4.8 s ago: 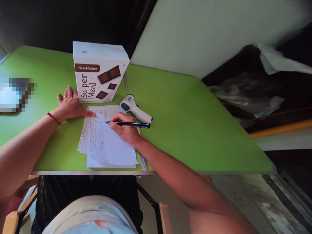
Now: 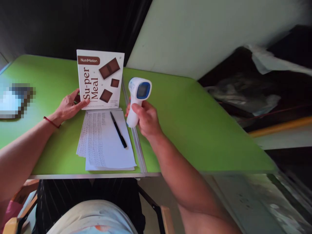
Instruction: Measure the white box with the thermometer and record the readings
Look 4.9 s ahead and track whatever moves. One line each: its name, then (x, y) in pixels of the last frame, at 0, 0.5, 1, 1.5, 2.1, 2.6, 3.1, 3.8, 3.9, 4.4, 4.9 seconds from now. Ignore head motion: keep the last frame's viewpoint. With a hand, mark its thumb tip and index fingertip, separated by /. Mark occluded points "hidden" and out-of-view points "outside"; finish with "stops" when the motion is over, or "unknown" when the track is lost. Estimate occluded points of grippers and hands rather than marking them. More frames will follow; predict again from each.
white and blue infrared thermometer: (137, 99) (116, 113) (115, 114) (112, 115) (111, 116) (111, 116) (111, 116) (129, 109) (128, 111) (131, 114) (131, 114)
black pen: (118, 130) (118, 130) (118, 130) (118, 130) (118, 130) (118, 130) (118, 130) (118, 130) (118, 130) (113, 121) (116, 124)
left hand: (91, 100)/(88, 96) (93, 102)/(89, 100) (94, 104)/(90, 99) (94, 105)/(90, 99) (94, 105)/(89, 100) (94, 104)/(90, 99) (94, 104)/(91, 99) (85, 104)/(83, 90) (85, 104)/(82, 92) (94, 119)/(82, 91) unknown
right hand: (129, 104)/(128, 107) (110, 115)/(113, 121) (107, 117)/(112, 121) (104, 119)/(108, 122) (102, 121)/(109, 122) (102, 121)/(110, 122) (101, 121)/(110, 122) (122, 118)/(129, 111) (122, 119)/(129, 114) (113, 124)/(109, 118) (113, 130)/(109, 111)

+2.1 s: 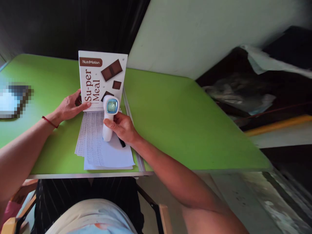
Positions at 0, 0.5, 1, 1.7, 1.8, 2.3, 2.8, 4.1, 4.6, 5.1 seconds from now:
white Super Meal box: (102, 81) (102, 81) (102, 81) (96, 82) stops
white and blue infrared thermometer: (110, 115) (110, 115) (109, 115) (127, 109) (127, 111) (129, 113) stops
black pen: (121, 140) (121, 140) (121, 140) (121, 140) (121, 140) (112, 121) (112, 124) (124, 125) stops
left hand: (93, 104)/(88, 100) (93, 104)/(89, 99) (93, 104)/(90, 99) (84, 104)/(81, 90) (84, 103)/(81, 92) (93, 119)/(81, 90) unknown
right hand: (100, 120)/(107, 122) (100, 120)/(109, 121) (100, 121)/(108, 121) (121, 118)/(127, 110) (121, 118)/(128, 113) (112, 124)/(108, 117) (112, 130)/(108, 110) (106, 126)/(107, 128) stops

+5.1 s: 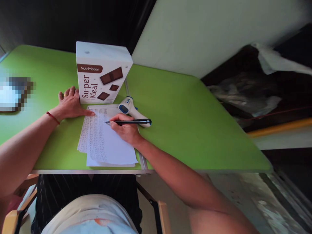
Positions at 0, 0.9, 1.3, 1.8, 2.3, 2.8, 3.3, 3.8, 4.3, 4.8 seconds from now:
black pen: (129, 122) (129, 121) (130, 121) (131, 121) (130, 120) (130, 120) (130, 120) (132, 120) (122, 128) (124, 138)
left hand: (95, 116)/(85, 87) (95, 116)/(85, 86) (95, 115)/(84, 85) (94, 115)/(83, 85) (93, 116)/(84, 85) (95, 115)/(83, 85) (94, 116)/(84, 85) (95, 115)/(84, 88) (90, 99)/(84, 82) (89, 91)/(84, 82)
right hand: (108, 123)/(110, 124) (109, 122)/(111, 124) (110, 122)/(112, 125) (111, 122)/(113, 124) (111, 121)/(113, 124) (110, 122)/(112, 124) (110, 121)/(112, 124) (111, 120)/(111, 122) (117, 117)/(108, 119) (125, 116)/(128, 113)

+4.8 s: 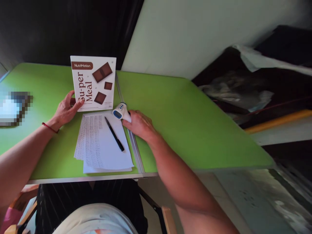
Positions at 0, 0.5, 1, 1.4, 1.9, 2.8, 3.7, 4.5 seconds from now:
white Super Meal box: (94, 83) (100, 87) (101, 88) (101, 87) (101, 87) (101, 87) (101, 87) (97, 89)
white and blue infrared thermometer: (124, 114) (113, 115) (108, 119) (110, 118) (110, 118) (108, 119) (114, 117) (126, 118)
left hand: (85, 100)/(81, 92) (89, 105)/(87, 100) (88, 104)/(87, 105) (89, 104)/(87, 105) (89, 104)/(87, 105) (91, 108)/(89, 104) (91, 109)/(87, 97) unknown
right hand: (122, 121)/(125, 118) (107, 118)/(109, 122) (102, 124)/(108, 125) (104, 122)/(106, 125) (105, 121)/(106, 124) (103, 122)/(105, 123) (110, 117)/(111, 122) (112, 127)/(112, 122)

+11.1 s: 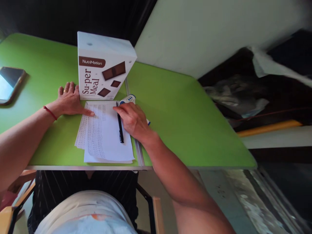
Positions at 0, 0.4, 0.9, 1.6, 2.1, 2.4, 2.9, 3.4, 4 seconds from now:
white Super Meal box: (104, 71) (103, 72) (105, 68) (108, 69) (109, 70) (107, 70) (109, 70) stops
white and blue infrared thermometer: (131, 102) (130, 106) (124, 103) (118, 106) (116, 107) stops
black pen: (120, 123) (121, 134) stops
left hand: (98, 117)/(80, 84) (95, 100)/(84, 75) (95, 87)/(90, 78) (96, 97)/(93, 88) (97, 97)/(94, 87) (95, 97)/(92, 88) (97, 98)/(95, 87) stops
right hand: (121, 112)/(110, 111) (126, 111)/(127, 103) (120, 102)/(115, 110) (112, 106)/(110, 113) (109, 109)/(109, 113) (106, 110)/(107, 113) (108, 110)/(109, 114) stops

